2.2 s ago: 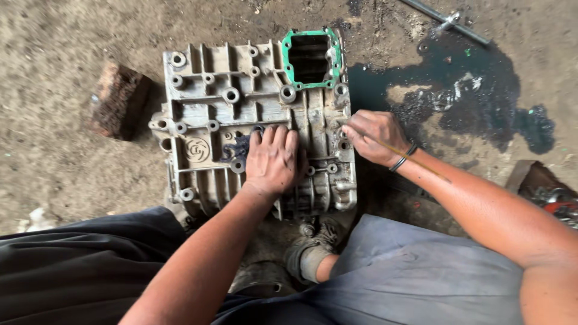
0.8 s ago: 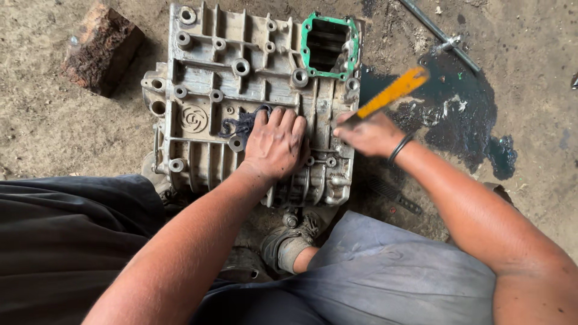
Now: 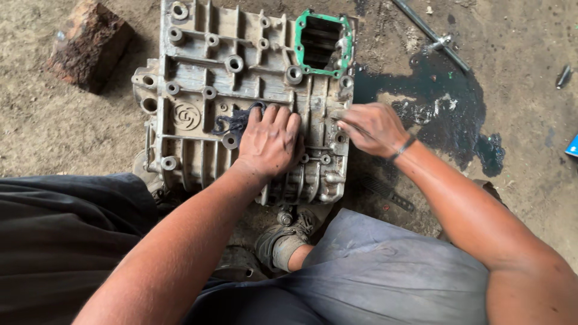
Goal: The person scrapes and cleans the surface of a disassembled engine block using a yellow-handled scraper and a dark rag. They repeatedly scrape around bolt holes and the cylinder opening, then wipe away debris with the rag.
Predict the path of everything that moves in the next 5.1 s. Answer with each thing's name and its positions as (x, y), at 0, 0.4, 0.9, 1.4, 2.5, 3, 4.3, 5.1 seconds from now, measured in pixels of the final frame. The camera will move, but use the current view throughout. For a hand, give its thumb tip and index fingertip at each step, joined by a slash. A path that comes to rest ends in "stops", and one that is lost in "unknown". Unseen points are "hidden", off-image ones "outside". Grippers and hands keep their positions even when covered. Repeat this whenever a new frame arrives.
yellow-handled scraper blade: (372, 138) (396, 138) (388, 72) (432, 86) (366, 54) (345, 53) (372, 62) (376, 54)
right hand: (340, 122)/(349, 125) (342, 118)/(346, 123) (335, 105)/(341, 111) (363, 96)/(366, 103) (345, 90)/(364, 106) (340, 97)/(352, 108) (336, 81)/(338, 95) (337, 79)/(344, 95)

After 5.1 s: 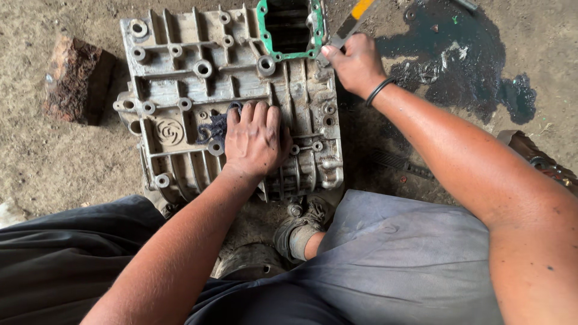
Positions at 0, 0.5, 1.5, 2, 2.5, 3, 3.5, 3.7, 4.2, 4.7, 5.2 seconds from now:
yellow-handled scraper blade: (357, 14) (351, 23) outside (345, 41) (398, 47) (391, 65) (350, 91) (386, 135) (368, 100) (353, 75) (352, 75)
dark rag: (218, 129) (219, 128) (230, 125) (269, 97) (303, 110) (272, 123) (282, 110) (303, 110) (302, 60) stops
left hand: (285, 131)/(273, 116) (286, 129)/(274, 115) (295, 126)/(282, 110) (274, 104)/(256, 87) (301, 92)/(302, 87) (263, 103)/(271, 99) (288, 97)/(282, 87) (315, 107)/(315, 94) (304, 72)/(291, 59) (313, 76)/(294, 59) (312, 75)/(292, 59)
right hand: (321, 54)/(334, 69) (323, 70)/(336, 82) outside (314, 74)/(326, 81) (335, 68)/(336, 77) (325, 84)/(328, 95) (332, 103)/(344, 103) (342, 133)/(350, 120) (380, 118)/(376, 84) (355, 93)/(355, 74) (350, 91)/(356, 73)

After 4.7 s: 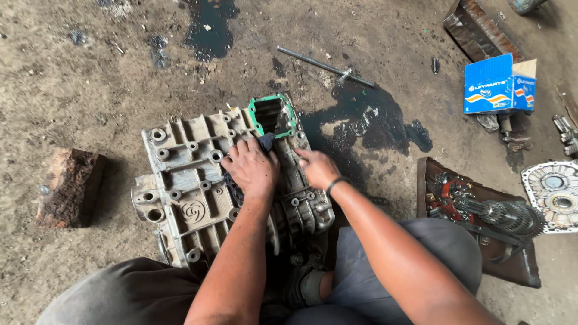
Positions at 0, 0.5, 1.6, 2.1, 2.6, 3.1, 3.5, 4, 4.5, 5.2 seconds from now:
yellow-handled scraper blade: (296, 150) (294, 150) (309, 150) (305, 150) (300, 130) (307, 133) (300, 129) (300, 123) (300, 122) (307, 131)
right hand: (301, 162)/(297, 149) (296, 161)/(296, 148) (306, 152)/(307, 140) (305, 160)/(303, 145) (311, 141)/(301, 127) (313, 143)/(307, 131) (310, 141)/(302, 127) (306, 135)/(300, 122) (306, 128)/(299, 116) (317, 137)/(302, 121)

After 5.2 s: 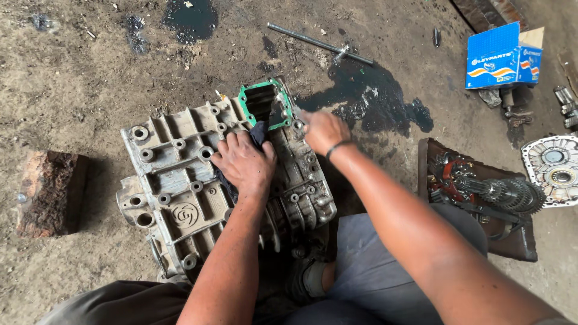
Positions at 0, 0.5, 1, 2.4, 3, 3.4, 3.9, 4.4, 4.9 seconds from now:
yellow-handled scraper blade: (302, 117) (296, 110) (288, 95) hidden (293, 92) (297, 99) (288, 86) (289, 92) (286, 82)
right hand: (313, 124)/(295, 106) (304, 117)/(292, 103) (296, 105)/(288, 96) (300, 91)/(295, 78) (291, 95)/(285, 76) (297, 104)/(289, 85) (293, 95)/(285, 85) stops

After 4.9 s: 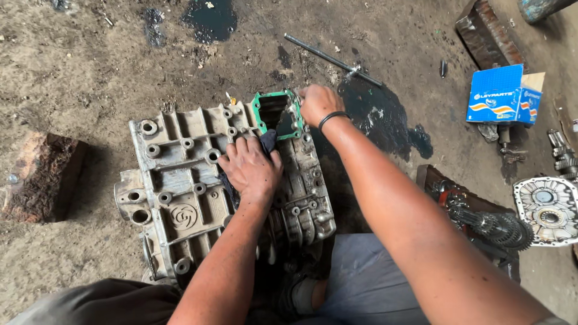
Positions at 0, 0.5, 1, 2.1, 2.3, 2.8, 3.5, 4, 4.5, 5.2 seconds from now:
yellow-handled scraper blade: (299, 94) (305, 99) (298, 97) (307, 145) (308, 145) (309, 224) (338, 209) (346, 159) (324, 145) (342, 131)
dark rag: (268, 142) (267, 140) (267, 142) (271, 140) (270, 140) (279, 147) (209, 135) (236, 163) (234, 166) (244, 169)
left hand: (274, 154)/(254, 144) (272, 155)/(254, 146) (272, 155)/(254, 144) (276, 152)/(258, 142) (275, 153)/(257, 140) (286, 155)/(274, 142) (216, 155)/(197, 142) (222, 181)/(214, 166) (220, 173)/(213, 162) (219, 182)/(218, 166)
right hand: (307, 105)/(298, 93) (308, 108)/(299, 98) (300, 105)/(290, 91) (305, 156)/(302, 134) (307, 152)/(310, 132) (297, 198)/(289, 180) (327, 183)/(314, 177) (310, 159)/(310, 159) (299, 151)/(305, 153) (303, 142)/(303, 151)

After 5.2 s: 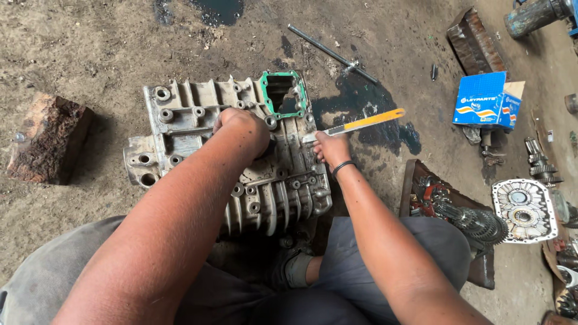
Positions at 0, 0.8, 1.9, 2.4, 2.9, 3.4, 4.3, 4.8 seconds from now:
yellow-handled scraper blade: (354, 125) (360, 125) (359, 129) (355, 118) (355, 129) (356, 134) (363, 126) (323, 146)
dark rag: (269, 147) (217, 138) (211, 140) (211, 140) (216, 138) (216, 134) (217, 135) (212, 133)
right hand: (318, 133)/(316, 141) (321, 126)/(317, 132) (318, 124)/(314, 137) (319, 125)/(324, 129) (319, 126)/(321, 133) (318, 132)/(323, 134) (323, 120)/(322, 134) (308, 138)/(312, 135)

